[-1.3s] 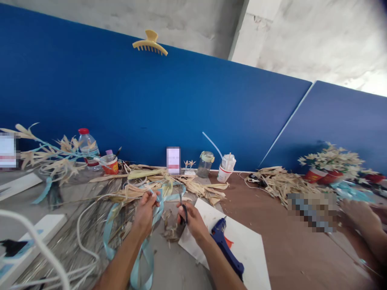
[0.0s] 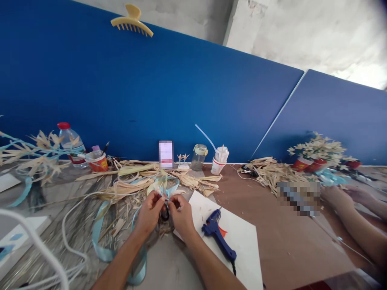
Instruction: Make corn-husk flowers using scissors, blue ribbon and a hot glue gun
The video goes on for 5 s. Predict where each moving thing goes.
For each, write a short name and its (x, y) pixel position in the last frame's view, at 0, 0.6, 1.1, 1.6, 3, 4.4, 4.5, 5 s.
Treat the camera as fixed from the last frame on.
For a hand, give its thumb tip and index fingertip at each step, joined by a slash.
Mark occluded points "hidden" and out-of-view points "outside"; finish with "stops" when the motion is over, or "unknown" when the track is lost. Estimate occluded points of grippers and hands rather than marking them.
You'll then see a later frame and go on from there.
blue hot glue gun: (216, 233) (216, 233) (216, 233) (216, 233) (217, 224) (182, 222) stops
right hand: (169, 202)/(168, 203) (171, 203)/(167, 205) (171, 201)/(168, 203) (173, 201)/(171, 200) (223, 233)/(219, 225) (175, 231)/(176, 230) stops

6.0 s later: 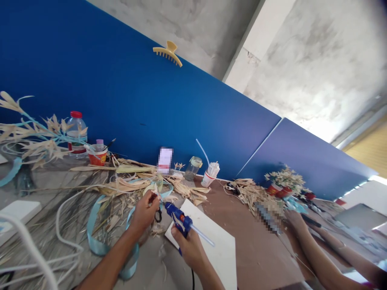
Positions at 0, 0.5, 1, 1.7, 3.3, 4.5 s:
blue hot glue gun: (179, 218) (179, 219) (203, 230) (203, 235) stops
small light-blue ribbon piece: (161, 198) (161, 197) (158, 196) (165, 203) stops
left hand: (159, 196)/(159, 202) (159, 196)/(159, 199) (159, 194)/(157, 198) (165, 199)/(163, 202) (167, 201)/(165, 206) (165, 203)/(161, 208)
right hand: (172, 228)/(174, 233) (173, 228)/(174, 233) (203, 238)/(203, 238) (167, 206)/(162, 216) (171, 203)/(164, 219) (166, 215)/(164, 215)

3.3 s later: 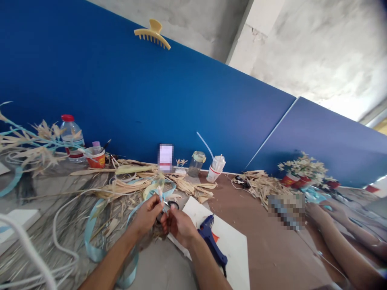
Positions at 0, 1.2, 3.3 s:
right hand: (170, 204)/(164, 221) (168, 216)/(165, 217) (186, 167)/(184, 167)

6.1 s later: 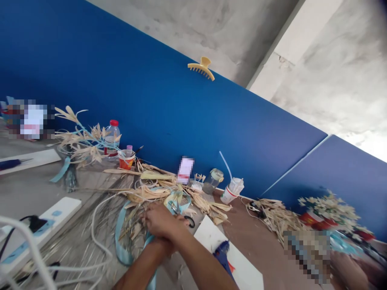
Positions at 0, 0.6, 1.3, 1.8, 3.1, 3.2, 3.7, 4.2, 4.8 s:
right hand: (144, 223)/(140, 221) (152, 207)/(149, 209) (185, 197)/(186, 202) (180, 193)/(178, 192) (185, 232)/(185, 233) (184, 235)/(185, 235) (185, 237)/(186, 236) (193, 224)/(191, 222) (193, 211)/(188, 195)

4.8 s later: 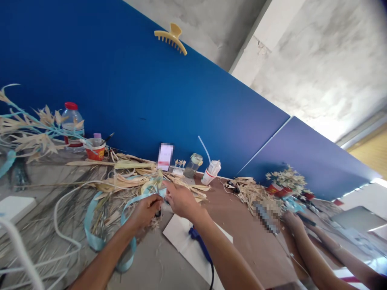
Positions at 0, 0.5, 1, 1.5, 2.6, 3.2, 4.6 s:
small light-blue ribbon piece: hidden hidden (165, 201) (168, 208) (165, 202) (166, 207) (168, 208)
left hand: (163, 201)/(163, 205) (158, 193)/(156, 197) (164, 199)/(163, 202) (171, 206)/(166, 212) (163, 195)/(158, 200) (168, 203)/(165, 208) (170, 209)/(166, 213)
right hand: (169, 195)/(164, 180) (164, 226)/(163, 227) (173, 204)/(174, 206) (167, 207)/(169, 199) (170, 205)/(170, 210) (167, 207)/(167, 212) (170, 208)/(168, 210)

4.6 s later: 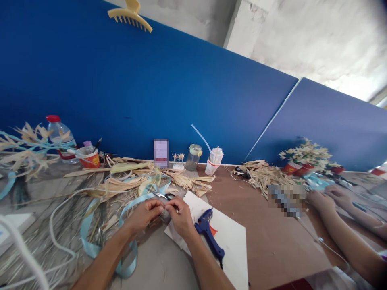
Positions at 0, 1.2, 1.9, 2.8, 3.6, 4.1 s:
right hand: (168, 206)/(165, 209) (167, 206)/(167, 216) (166, 207)/(167, 199) (168, 200)/(167, 215) (171, 199)/(170, 203) (172, 199)/(171, 203)

